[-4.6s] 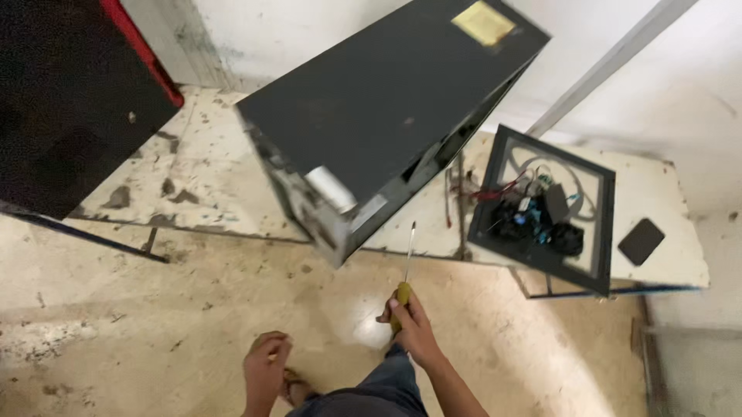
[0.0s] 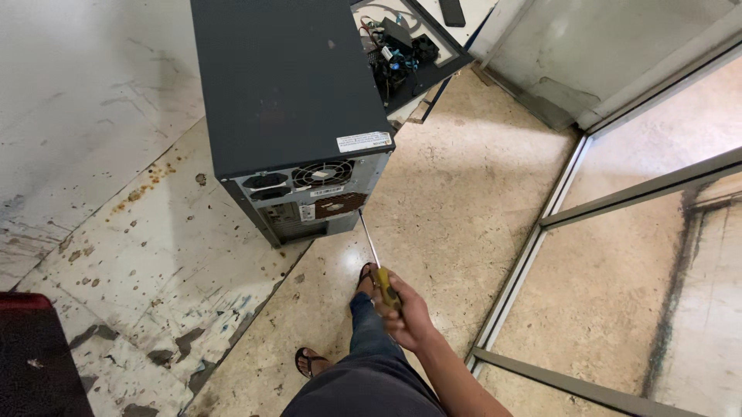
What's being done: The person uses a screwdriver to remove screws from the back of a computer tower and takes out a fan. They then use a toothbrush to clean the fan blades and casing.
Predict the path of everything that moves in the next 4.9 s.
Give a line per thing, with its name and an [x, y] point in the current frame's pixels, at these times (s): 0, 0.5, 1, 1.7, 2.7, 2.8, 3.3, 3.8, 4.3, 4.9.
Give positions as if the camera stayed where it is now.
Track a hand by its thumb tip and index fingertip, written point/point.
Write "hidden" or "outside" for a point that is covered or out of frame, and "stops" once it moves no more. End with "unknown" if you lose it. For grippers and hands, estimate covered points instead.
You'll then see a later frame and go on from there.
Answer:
yellow-handled screwdriver: [380, 270] [373, 268] [373, 276] [372, 276] [365, 279] [361, 277] [368, 275] [369, 275] [366, 275] [363, 276]
right hand: [389, 278]/[380, 276] [378, 281]/[369, 265] [378, 298]/[376, 262] [386, 286]/[371, 268] [365, 305]/[362, 306] [354, 309]/[356, 301] [370, 298]/[366, 293] [370, 296]/[360, 297] [373, 294]/[352, 288] [360, 293]/[355, 291]

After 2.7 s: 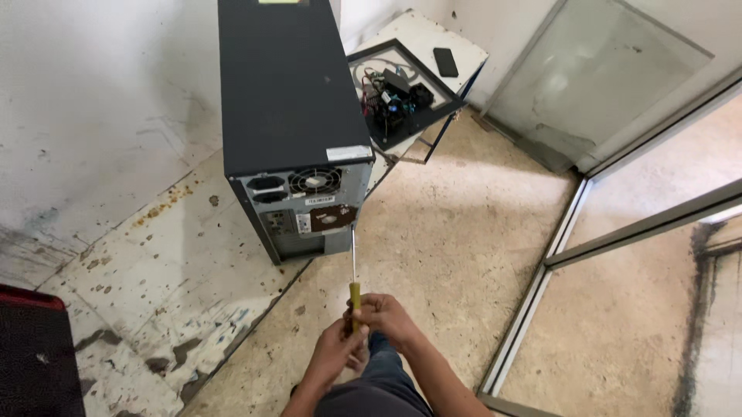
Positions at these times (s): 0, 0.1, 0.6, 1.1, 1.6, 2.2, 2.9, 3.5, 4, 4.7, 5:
left hand: [367, 324]/[367, 319] [365, 321]/[365, 323] [366, 320]/[372, 321] [361, 316]/[374, 334] [355, 312]/[369, 339] [360, 316]/[358, 336] [368, 316]/[371, 335] [373, 316]/[366, 338] [373, 316]/[371, 337] [363, 312]/[359, 335] [348, 309]/[370, 330]
right hand: [353, 310]/[351, 312] [342, 313]/[345, 307] [358, 303]/[355, 300] [357, 301]/[349, 303] [360, 297]/[341, 293] [349, 298]/[345, 297] [353, 297]/[352, 291] [350, 291]/[353, 295] [360, 285]/[357, 285] [344, 293]/[349, 290] [353, 288]/[337, 288]

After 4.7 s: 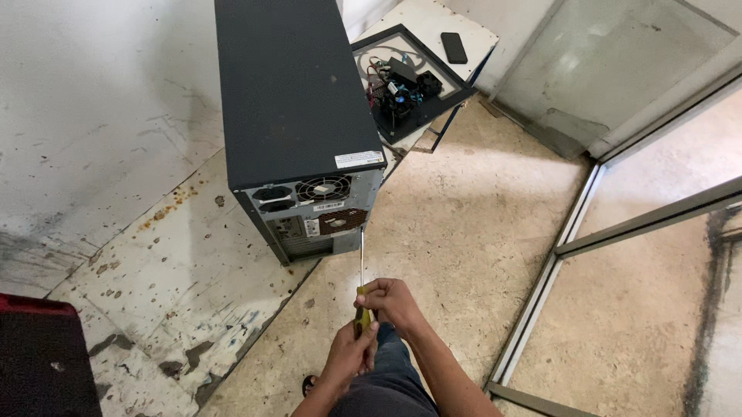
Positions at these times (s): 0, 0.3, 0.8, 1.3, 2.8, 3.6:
left hand: [377, 320]/[373, 343] [361, 316]/[384, 339] [372, 320]/[389, 325] [375, 321]/[390, 319] [374, 327]/[368, 317] [372, 318]/[368, 306]
right hand: [357, 300]/[361, 297] [366, 297]/[349, 296] [374, 294]/[357, 288] [377, 284]/[362, 280] [370, 258]/[360, 266] [371, 231]/[361, 233]

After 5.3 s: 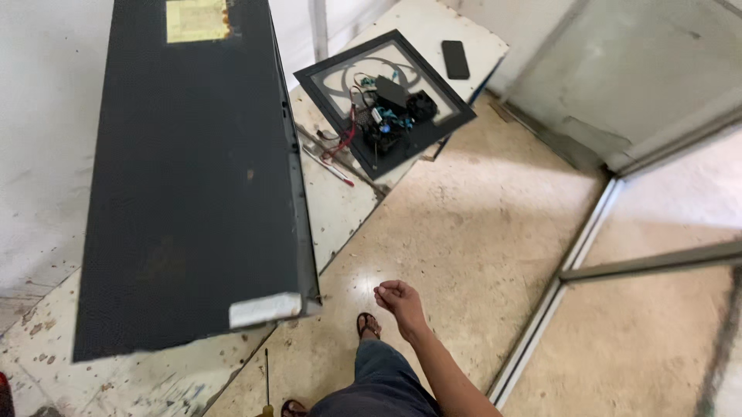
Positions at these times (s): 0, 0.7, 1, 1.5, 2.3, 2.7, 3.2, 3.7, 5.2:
yellow-handled screwdriver: hidden hidden [282, 412] [264, 392] [314, 406] [326, 391] [323, 391] [320, 395] [308, 394]
right hand: [378, 287]/[380, 284] [361, 196]/[361, 191] [364, 197]/[368, 189] [361, 300]/[356, 296] [310, 373]/[306, 360] [318, 360]/[315, 349] [316, 361]/[312, 351] [313, 361]/[312, 351] [311, 352]/[316, 338]

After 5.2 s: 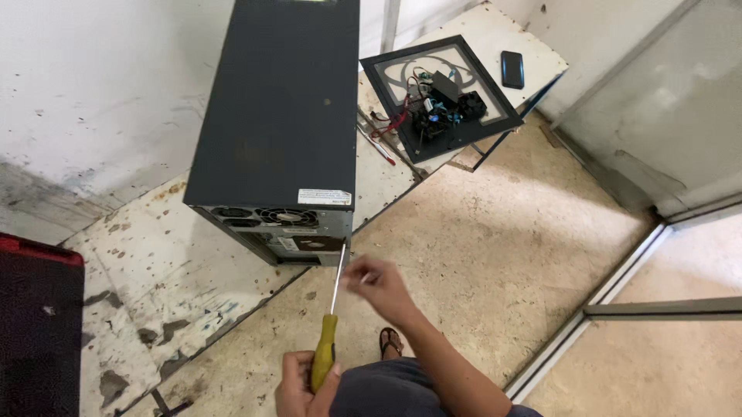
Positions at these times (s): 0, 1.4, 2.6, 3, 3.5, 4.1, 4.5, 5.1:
left hand: [338, 361]/[323, 364] [326, 359]/[319, 350] [314, 363]/[326, 348] [315, 360]/[327, 345] stops
right hand: [342, 277]/[347, 269] [350, 235]/[338, 220] stops

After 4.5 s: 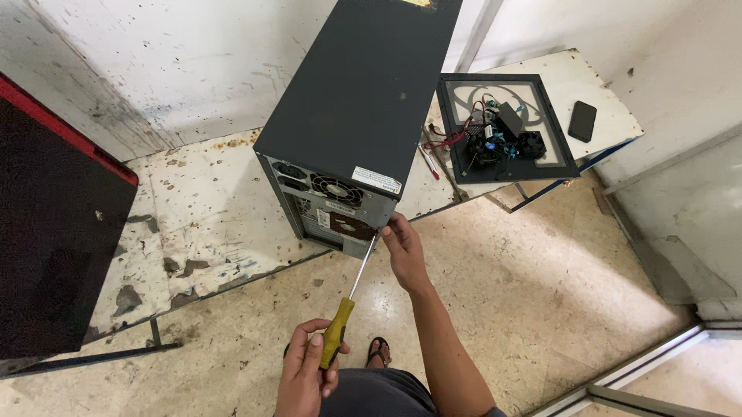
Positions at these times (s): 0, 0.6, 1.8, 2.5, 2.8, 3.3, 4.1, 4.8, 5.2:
left hand: [318, 333]/[333, 325] [319, 334]/[333, 326] [319, 335]/[332, 326] [353, 345]/[346, 331] [334, 336]/[344, 326] [337, 336]/[342, 332] [330, 336]/[339, 321] stops

